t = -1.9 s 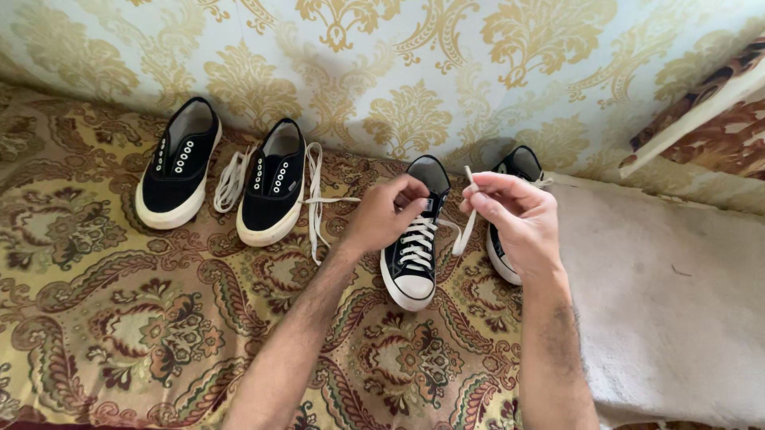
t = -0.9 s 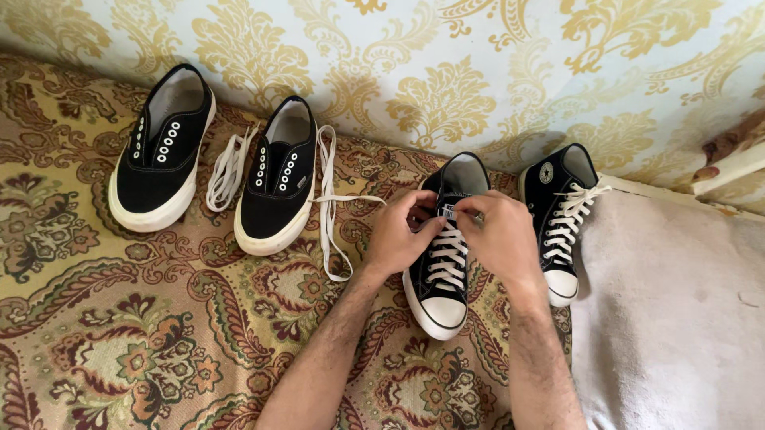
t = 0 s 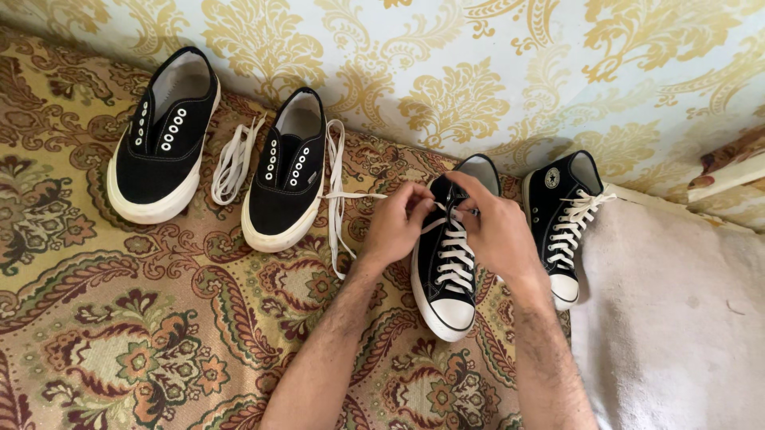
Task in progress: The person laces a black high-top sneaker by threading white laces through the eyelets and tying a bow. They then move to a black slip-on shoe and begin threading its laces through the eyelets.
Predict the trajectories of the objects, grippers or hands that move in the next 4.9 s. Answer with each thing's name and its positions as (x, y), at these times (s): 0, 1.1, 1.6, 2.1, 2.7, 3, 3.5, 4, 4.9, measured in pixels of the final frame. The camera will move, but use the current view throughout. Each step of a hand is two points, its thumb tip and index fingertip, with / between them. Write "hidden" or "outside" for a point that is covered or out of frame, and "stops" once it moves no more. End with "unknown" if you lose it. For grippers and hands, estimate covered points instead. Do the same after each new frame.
white shoelace: (449, 234) (437, 208) (440, 209) (454, 233) (455, 234) (456, 236) (460, 235) stops
left hand: (429, 202)/(429, 199) (326, 154)/(335, 151) (369, 164)/(354, 151) (436, 198)/(432, 204) (446, 214)/(439, 213) (442, 212)/(441, 205) (437, 211)/(439, 204) (439, 210)/(440, 202) (442, 217)/(432, 216)
right hand: (463, 216)/(452, 172) (469, 202)/(450, 189) (480, 192)/(471, 177) (459, 209)/(468, 226) (464, 211)/(464, 208) (463, 212)/(467, 206) (483, 192)/(483, 202) (477, 209)/(478, 210) (480, 212)/(487, 216)

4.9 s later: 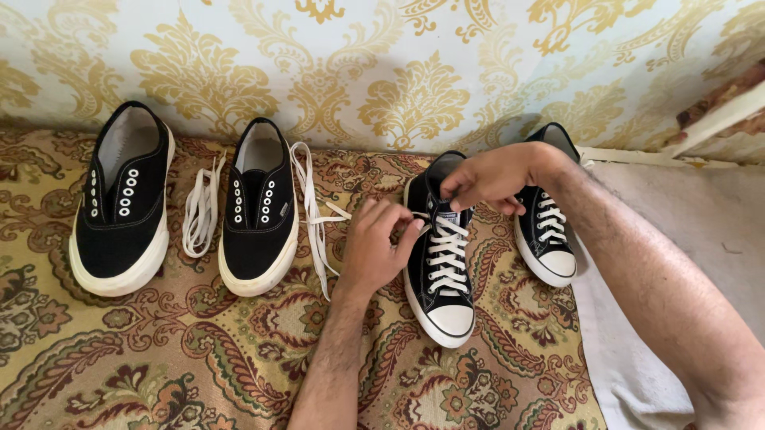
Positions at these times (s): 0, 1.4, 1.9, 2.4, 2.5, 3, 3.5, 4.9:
white shoelace: (443, 236) (440, 236) (440, 237) (439, 237) (439, 237) (442, 239) (456, 259) (501, 270)
left hand: (418, 224)/(408, 224) (417, 208)/(418, 208) (417, 208)/(415, 210) (421, 228)/(416, 232) (423, 226)/(418, 230) (408, 224)/(400, 234) (413, 255)/(392, 262) (485, 217)/(459, 221)
right hand: (455, 211)/(463, 213) (450, 209)/(447, 204) (452, 209)/(450, 205) (451, 210)/(448, 204) (451, 210)/(450, 204) (453, 201)/(446, 195) (460, 228)/(445, 209) (487, 225)/(482, 194)

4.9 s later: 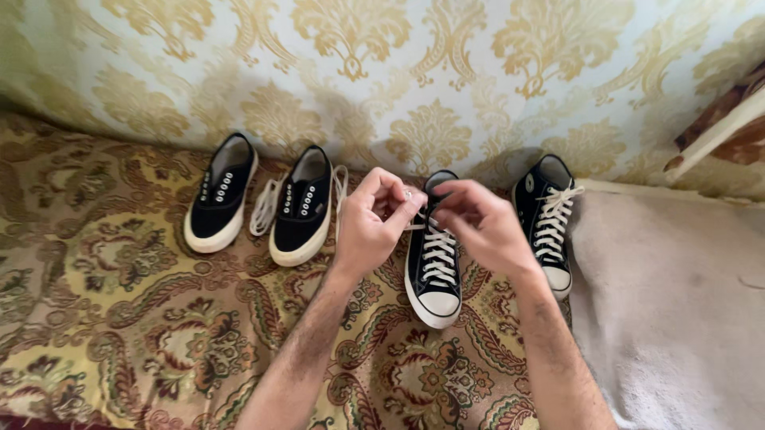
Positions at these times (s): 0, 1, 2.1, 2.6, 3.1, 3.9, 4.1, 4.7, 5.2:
white shoelace: (433, 241) (447, 247) (453, 249) (455, 238) (470, 237) (465, 239) (465, 240) (472, 232) (456, 243)
left hand: (419, 199)/(401, 201) (453, 228)/(450, 225) (457, 227)/(456, 216) (440, 225)/(442, 215) (451, 235)/(458, 222) (453, 251)/(465, 221) (453, 252)/(464, 222) (465, 222)/(474, 212) (456, 223)/(452, 219)
right hand: (442, 216)/(438, 192) (463, 233)/(462, 232) (473, 237)/(472, 237) (511, 214)/(507, 215) (570, 205)/(562, 209) (494, 230)/(491, 233) (503, 224)/(499, 228) (499, 223)/(494, 220) (487, 233)/(484, 236)

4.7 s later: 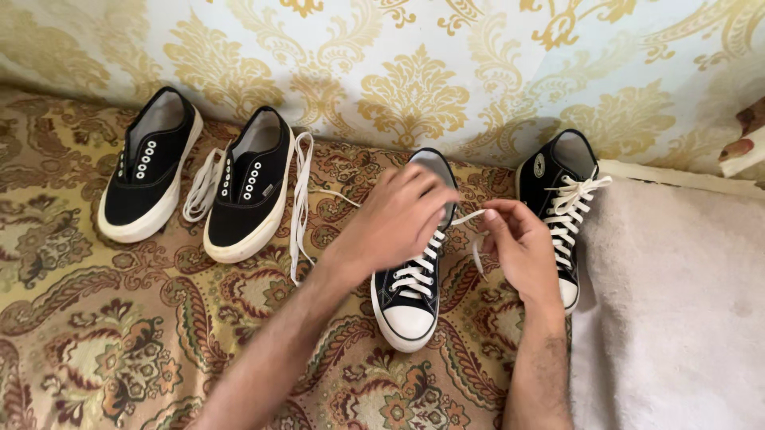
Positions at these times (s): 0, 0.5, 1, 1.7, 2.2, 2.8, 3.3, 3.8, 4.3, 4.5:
white shoelace: (452, 223) (431, 236) (432, 236) (429, 237) (429, 239) (432, 238) (426, 237) stops
left hand: (440, 215)/(453, 201) (435, 208)/(432, 201) (437, 211)/(431, 196) (430, 217)/(429, 204) (440, 217)/(431, 208) (443, 216)/(437, 203) (442, 217)/(436, 204) (442, 222)/(432, 205) (426, 216)/(432, 205) (432, 222)/(425, 203)
right hand: (487, 214)/(482, 208) (471, 226)/(467, 229) (470, 228)/(468, 227) (469, 227)/(470, 221) (471, 224)/(470, 220) (470, 233)/(477, 225) (451, 227)/(449, 224) (459, 223)/(459, 216) (448, 223)/(451, 216) (450, 221)/(452, 220)

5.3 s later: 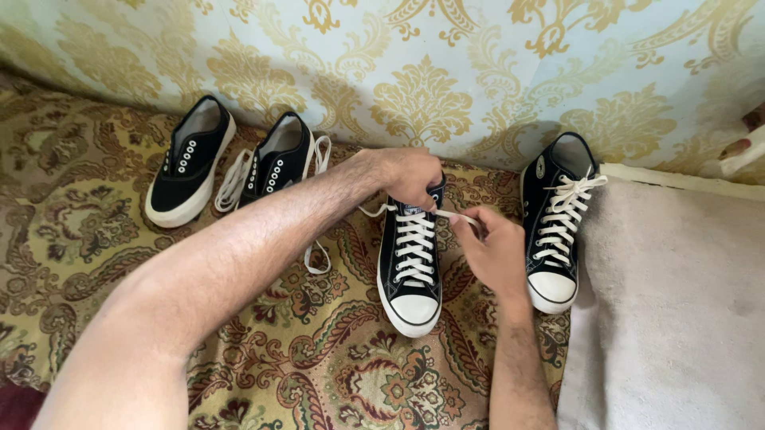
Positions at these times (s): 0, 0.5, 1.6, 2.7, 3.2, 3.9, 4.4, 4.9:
white shoelace: (421, 226) (431, 214) (408, 219) (392, 227) (396, 233) (396, 233) (396, 215) (390, 214)
black high-top sneaker: (412, 246) (410, 247) (371, 253) (314, 237) (314, 239) (299, 238) (315, 239) (313, 238)
left hand: (430, 211)/(421, 198) (432, 199)/(421, 185) (415, 202)/(412, 171) (386, 214)/(384, 181) (378, 208)/(378, 180) (377, 198)/(370, 186) (337, 182)/(333, 178) (305, 179)/(302, 180)
right hand: (457, 217)/(461, 218) (496, 231)/(498, 237) (508, 225)/(488, 226) (394, 203)/(398, 195) (392, 203)/(395, 192) (373, 194)/(377, 188) (389, 194)/(390, 190) (390, 193)/(390, 186)

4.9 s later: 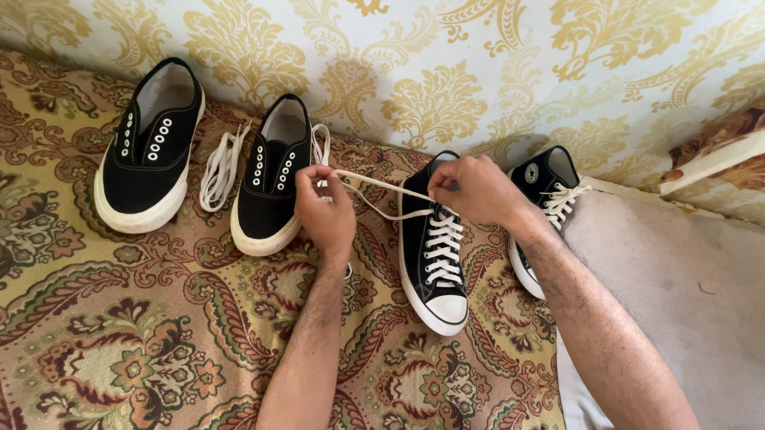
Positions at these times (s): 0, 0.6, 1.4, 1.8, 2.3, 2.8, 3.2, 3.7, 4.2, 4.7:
white shoelace: (430, 213) (440, 222) (437, 225) (438, 225) (442, 227) (448, 230) (458, 241) (474, 246) (455, 231) (448, 231)
black high-top sneaker: (436, 247) (439, 247) (440, 244) (446, 245) (461, 250) (473, 261) (467, 266) (475, 268) (479, 260) (485, 259)
left hand: (333, 172)/(328, 172) (408, 202)/(401, 201) (421, 221)/(413, 213) (403, 208)/(404, 220) (424, 227)/(421, 214) (400, 246)/(402, 238) (385, 253)/(405, 252) (466, 235)/(469, 232) (458, 203)/(451, 200) (454, 193)/(452, 189)
right hand: (438, 193)/(433, 186) (449, 192)/(442, 184) (452, 200)/(451, 202) (458, 206)/(454, 201) (467, 204)/(454, 192) (467, 206)/(454, 194) (461, 203)/(449, 191) (461, 194)/(452, 192) (477, 203)/(459, 186) (478, 198)/(463, 183)

